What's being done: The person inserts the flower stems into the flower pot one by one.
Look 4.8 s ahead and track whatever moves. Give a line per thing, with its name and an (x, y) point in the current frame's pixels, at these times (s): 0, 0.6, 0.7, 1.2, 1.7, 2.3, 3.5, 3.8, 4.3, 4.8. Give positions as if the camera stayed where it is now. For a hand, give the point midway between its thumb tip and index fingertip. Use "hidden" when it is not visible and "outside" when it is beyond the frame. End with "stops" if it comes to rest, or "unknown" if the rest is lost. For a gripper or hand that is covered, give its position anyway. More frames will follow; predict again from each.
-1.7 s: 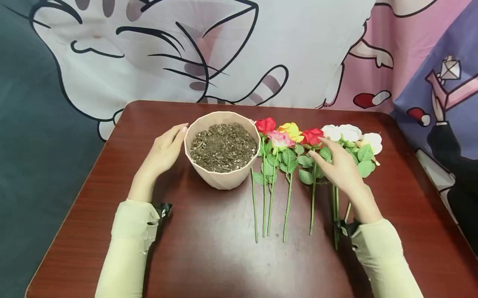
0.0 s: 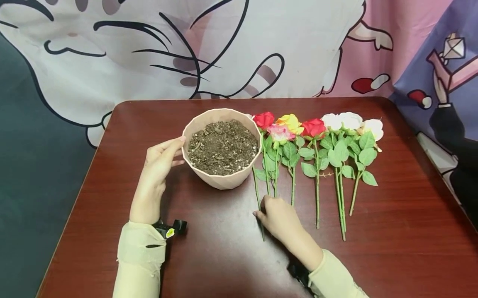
white rose: (255, 178) (258, 175) (258, 176) (259, 174) (271, 166) (290, 109) (311, 25) (291, 1) (226, 28) (204, 50)
right hand: (259, 214) (265, 213) (265, 212) (269, 210) (278, 205) (296, 182) (246, 80) (226, 70) (207, 112) (201, 129)

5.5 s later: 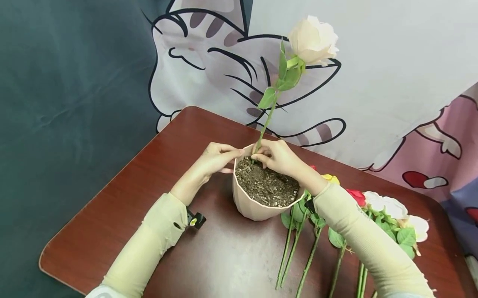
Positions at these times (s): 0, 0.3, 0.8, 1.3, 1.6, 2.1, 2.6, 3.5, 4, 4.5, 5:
red rose: (291, 226) (291, 226) (291, 226) (291, 226) (291, 226) (291, 226) (291, 226) (291, 226) (294, 218) (296, 218) (316, 200)
right hand: (251, 157) (251, 149) (261, 134) (257, 142) (256, 144) (286, 127) (321, 160) (294, 228) (287, 232) (293, 228) (309, 218)

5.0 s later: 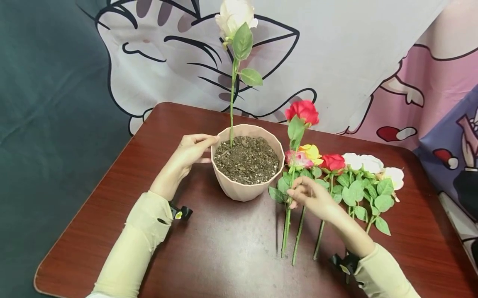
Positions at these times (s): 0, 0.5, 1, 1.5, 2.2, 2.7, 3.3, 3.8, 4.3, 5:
red rose: (292, 174) (342, 119) (382, 72) (379, 65) (307, 82) (273, 82) (261, 87) stops
right hand: (290, 193) (322, 151) (339, 115) (324, 103) (275, 114) (255, 119) (249, 127) (250, 117) (293, 116) (303, 172)

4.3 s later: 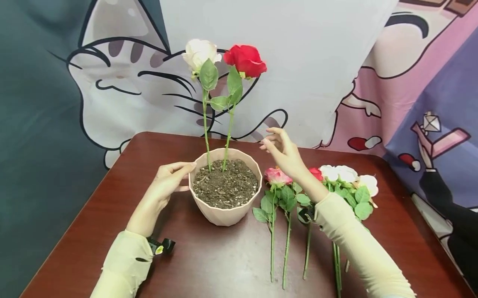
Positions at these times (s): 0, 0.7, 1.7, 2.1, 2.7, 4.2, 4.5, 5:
pink rose: (273, 223) (273, 223) (274, 218) (281, 211) (296, 183) (270, 116) (261, 118) (252, 123)
right hand: (264, 136) (280, 188) (274, 229) (278, 223) (289, 193) (254, 136) (248, 141) (243, 147)

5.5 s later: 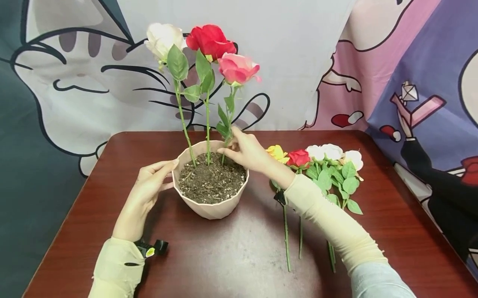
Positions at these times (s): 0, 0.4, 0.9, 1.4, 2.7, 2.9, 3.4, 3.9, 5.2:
pink rose: (229, 113) (244, 114) stops
yellow rose: (285, 208) (285, 208) (285, 208) (286, 205) (287, 181) (294, 159) (318, 116) (322, 89) (264, 107)
right hand: (223, 144) (241, 139) (275, 174) (284, 205) (286, 190) (288, 172) (304, 138) (298, 121) (242, 144)

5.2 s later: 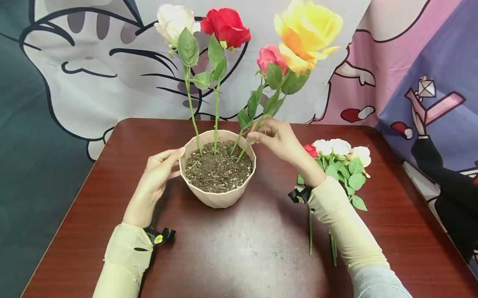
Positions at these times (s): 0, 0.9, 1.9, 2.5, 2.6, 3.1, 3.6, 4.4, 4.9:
red rose: (311, 200) (311, 200) (311, 200) (311, 200) (311, 200) (309, 195) (315, 187) (349, 143) (359, 129)
right hand: (250, 136) (249, 140) (306, 177) (313, 208) (310, 209) (308, 210) (311, 208) (310, 175) (301, 149)

